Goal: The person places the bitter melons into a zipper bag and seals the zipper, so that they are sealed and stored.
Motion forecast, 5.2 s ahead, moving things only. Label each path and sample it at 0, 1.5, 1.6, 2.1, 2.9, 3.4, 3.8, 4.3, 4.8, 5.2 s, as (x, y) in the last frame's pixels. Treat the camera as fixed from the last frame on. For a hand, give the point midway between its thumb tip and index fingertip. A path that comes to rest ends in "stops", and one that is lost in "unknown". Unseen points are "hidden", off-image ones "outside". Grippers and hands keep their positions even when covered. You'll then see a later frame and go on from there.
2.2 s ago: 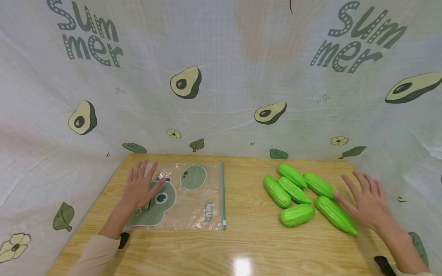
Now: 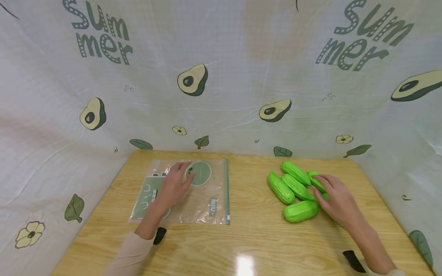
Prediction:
left hand: (193, 169) (210, 168) (212, 168) (217, 168) (222, 171) (225, 175) (227, 178) (228, 183) (226, 185) (225, 186)
right hand: (317, 186) (282, 186) (280, 186) (267, 186) (253, 187) (246, 188) (243, 191) (241, 193) stops

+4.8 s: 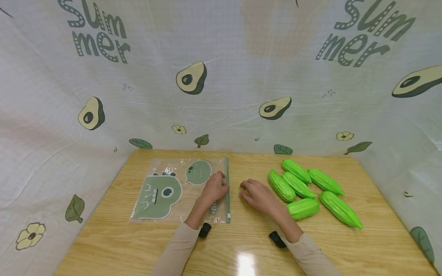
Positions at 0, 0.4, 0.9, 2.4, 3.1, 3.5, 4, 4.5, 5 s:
clear zipper bag with green monster print: (185, 190) (185, 190) (185, 189) (190, 187) (192, 183) stops
left hand: (226, 183) (225, 184) (226, 185) (226, 189) (219, 187) (215, 189) (213, 188) (217, 189) (221, 187)
right hand: (242, 193) (240, 194) (236, 191) (234, 190) (235, 189) stops

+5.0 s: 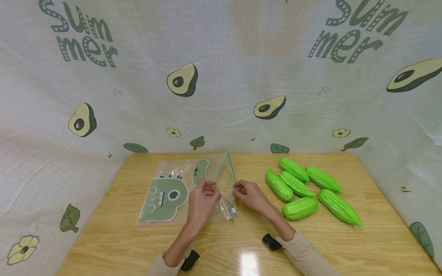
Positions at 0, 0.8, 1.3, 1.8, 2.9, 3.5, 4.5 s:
left hand: (217, 190) (220, 195) stops
right hand: (235, 192) (235, 196) (234, 197) (234, 196) (259, 187) (273, 188) (282, 191)

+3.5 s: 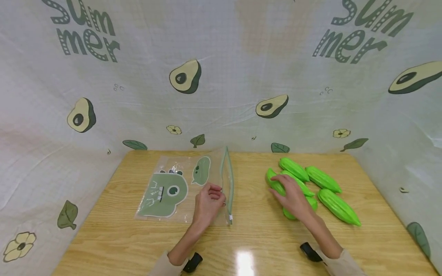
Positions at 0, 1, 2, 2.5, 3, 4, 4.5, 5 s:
green bitter melon: (278, 184) (278, 184) (277, 184) (276, 185) (272, 183) (263, 181) (256, 179) (249, 179)
right hand: (274, 187) (283, 190) (281, 190) (281, 190) (278, 188) (269, 186) (263, 185) (255, 185)

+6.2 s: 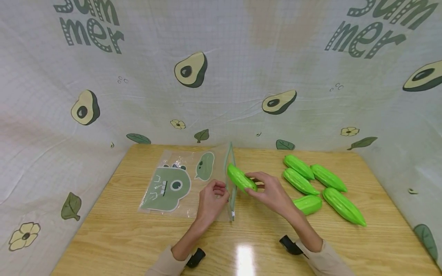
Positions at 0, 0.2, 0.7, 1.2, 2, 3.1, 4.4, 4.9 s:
green bitter melon: (242, 179) (241, 179) (240, 179) (239, 179) (237, 177) (229, 176) (221, 174) (218, 173)
right hand: (247, 185) (246, 184) (244, 183) (242, 181) (240, 178) (236, 177) (233, 176) (230, 176)

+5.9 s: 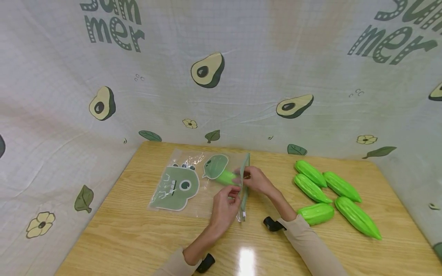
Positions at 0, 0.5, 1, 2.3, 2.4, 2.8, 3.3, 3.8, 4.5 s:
green bitter melon: (222, 176) (220, 177) (218, 179) (213, 181) stops

